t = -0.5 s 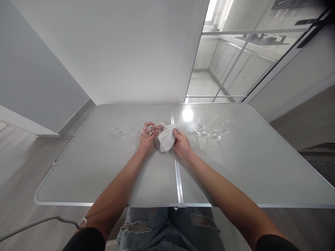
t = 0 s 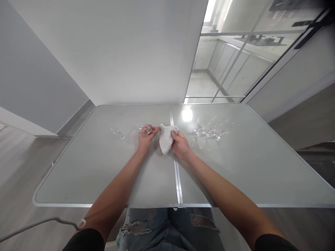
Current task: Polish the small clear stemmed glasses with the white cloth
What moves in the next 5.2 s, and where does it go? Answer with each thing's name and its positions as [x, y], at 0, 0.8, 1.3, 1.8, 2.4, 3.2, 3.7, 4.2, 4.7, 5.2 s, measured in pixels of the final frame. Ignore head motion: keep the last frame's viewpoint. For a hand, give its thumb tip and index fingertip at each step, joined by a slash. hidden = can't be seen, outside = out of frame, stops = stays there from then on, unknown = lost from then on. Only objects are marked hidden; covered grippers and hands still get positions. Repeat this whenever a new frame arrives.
white cloth: [166, 139] [167, 140] [167, 143] [166, 147] [161, 142] [174, 137] [175, 135] [178, 140] [183, 138] [179, 159]
small clear stemmed glass: [149, 130] [151, 131] [150, 131] [148, 131] [149, 131] [168, 140] [169, 137] [172, 145] [163, 131] [160, 131]
left hand: [158, 130]/[153, 129] [161, 132]/[156, 131] [162, 136]/[157, 133] [158, 132]/[152, 130] [158, 131]/[152, 130] [165, 142]/[166, 149] [167, 140]/[163, 143] [169, 145]/[164, 152] [161, 133]/[162, 139] [164, 135]/[164, 131]
right hand: [171, 131]/[169, 129] [171, 132]/[169, 127] [171, 131]/[169, 131] [167, 134]/[166, 133] [168, 134]/[167, 134] [182, 125]/[174, 125] [179, 127]/[174, 126] [178, 134]/[177, 135] [191, 123]/[186, 122] [170, 141]/[167, 136]

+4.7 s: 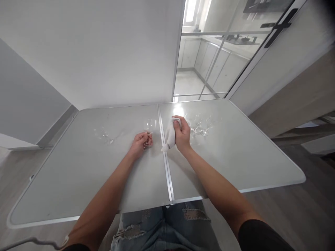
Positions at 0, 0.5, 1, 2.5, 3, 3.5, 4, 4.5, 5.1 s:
white cloth: [170, 137] [168, 158] [167, 157] [207, 175] [120, 152] [128, 142] [152, 151] [159, 149] [153, 138]
small clear stemmed glass: [150, 132] [148, 132] [156, 133] [204, 133] stops
small clear stemmed glass: [104, 136] [104, 136] [104, 136] [104, 136] [102, 136] [119, 123] [141, 132] [135, 127] [138, 129]
left hand: [148, 134]/[150, 140] [153, 135]/[152, 132] [157, 139]/[157, 133] [154, 135]/[157, 140] unknown
right hand: [176, 122]/[172, 121] [159, 141]/[155, 137] [157, 138]/[157, 139] [207, 147]/[208, 147] [97, 140]/[96, 132] [112, 125]/[117, 127] [148, 131]/[148, 133] [161, 127]/[158, 133] [160, 129]/[162, 126]

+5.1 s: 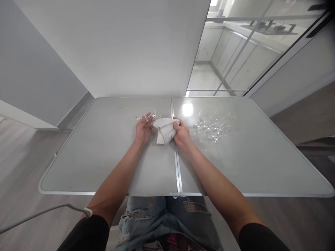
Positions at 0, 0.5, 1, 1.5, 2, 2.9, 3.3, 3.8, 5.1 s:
small clear stemmed glass: [150, 120] [156, 121] stops
left hand: [143, 116]/[150, 113] [155, 121]/[155, 117] [157, 123]/[159, 120] [153, 119]/[157, 120] [152, 120]/[154, 117] [152, 119]/[153, 114] [153, 120]/[154, 116] [154, 120]/[156, 117] [153, 120]/[153, 119]
right hand: [173, 122]/[175, 119] [181, 116]/[181, 122] [167, 132]/[172, 120] [165, 137]/[162, 118] [167, 131]/[166, 118] [162, 133]/[161, 119] [163, 132]/[164, 118] [166, 136]/[159, 123] [168, 133]/[156, 125]

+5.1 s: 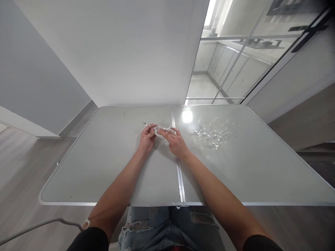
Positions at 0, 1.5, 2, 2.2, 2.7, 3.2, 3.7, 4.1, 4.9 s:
white cloth: [164, 135] [172, 131] [166, 137] [170, 134] [168, 139] [174, 132] [181, 135] [177, 131] [181, 130]
small clear stemmed glass: [158, 130] [159, 130] [160, 132] [163, 130] [162, 136] [168, 133] [173, 136] stops
left hand: [155, 129]/[155, 127] [154, 128]/[156, 131] [158, 130]/[159, 130] [153, 127]/[154, 122] [157, 129]/[156, 133] [164, 132]/[159, 133] [170, 139]/[167, 146] [168, 135]/[164, 143] [169, 136]/[165, 145]
right hand: [169, 141]/[158, 133] [172, 133]/[175, 132] [164, 142]/[162, 128] [166, 140]/[166, 128] [166, 143]/[162, 133] [186, 124]/[172, 124] [187, 123]/[177, 121] [188, 123]/[178, 122] [181, 128]/[180, 120]

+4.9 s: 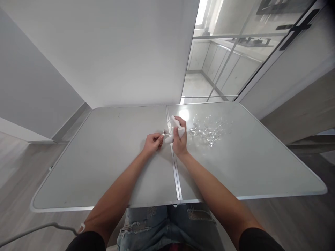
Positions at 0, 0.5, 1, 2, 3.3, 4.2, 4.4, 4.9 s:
white cloth: [175, 130] [168, 134] [177, 136] [162, 137] [178, 133] [161, 134] [171, 139] [179, 132]
small clear stemmed glass: [168, 133] [163, 137] [167, 136] [160, 138] [167, 135] [160, 138] [165, 141] [168, 138]
left hand: [165, 136]/[161, 144] [162, 140]/[158, 143] [161, 139]/[158, 142] [158, 134]/[156, 140] [165, 139]/[160, 143] [159, 138]/[157, 142] [164, 142]/[160, 146] [164, 140]/[160, 144]
right hand: [176, 127]/[175, 119] [165, 133]/[164, 131] [178, 122]/[171, 126] [164, 138]/[158, 127] [177, 124]/[175, 127] [161, 136]/[157, 132] [168, 130]/[169, 136] [178, 121]/[173, 128]

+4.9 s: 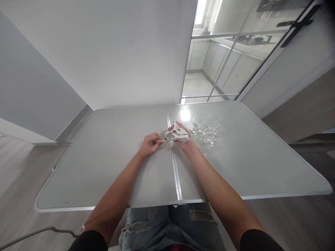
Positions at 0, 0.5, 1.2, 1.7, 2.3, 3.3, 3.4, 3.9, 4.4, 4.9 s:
white cloth: [178, 132] [167, 134] [163, 137] [159, 147] [159, 148] [160, 147] [156, 149] [158, 147] [163, 143] [164, 137]
small clear stemmed glass: [168, 138] [164, 134] [168, 124] [155, 129] [153, 131] [151, 129] stops
left hand: [164, 141]/[160, 144] [163, 136]/[161, 142] [163, 136]/[160, 134] [156, 133]/[158, 126] [154, 133]/[156, 128] [148, 133]/[155, 127] [148, 133]/[154, 127] [146, 131]/[153, 127] [148, 133]/[156, 128] [151, 135]/[153, 126]
right hand: [177, 121]/[173, 128] [176, 125]/[164, 127] [165, 130]/[165, 130] [155, 138]/[156, 132] [154, 140]/[157, 140] [155, 138]/[155, 140] [153, 143]/[155, 140] [154, 138]/[155, 139] [157, 139]/[158, 140] [162, 132]/[163, 133]

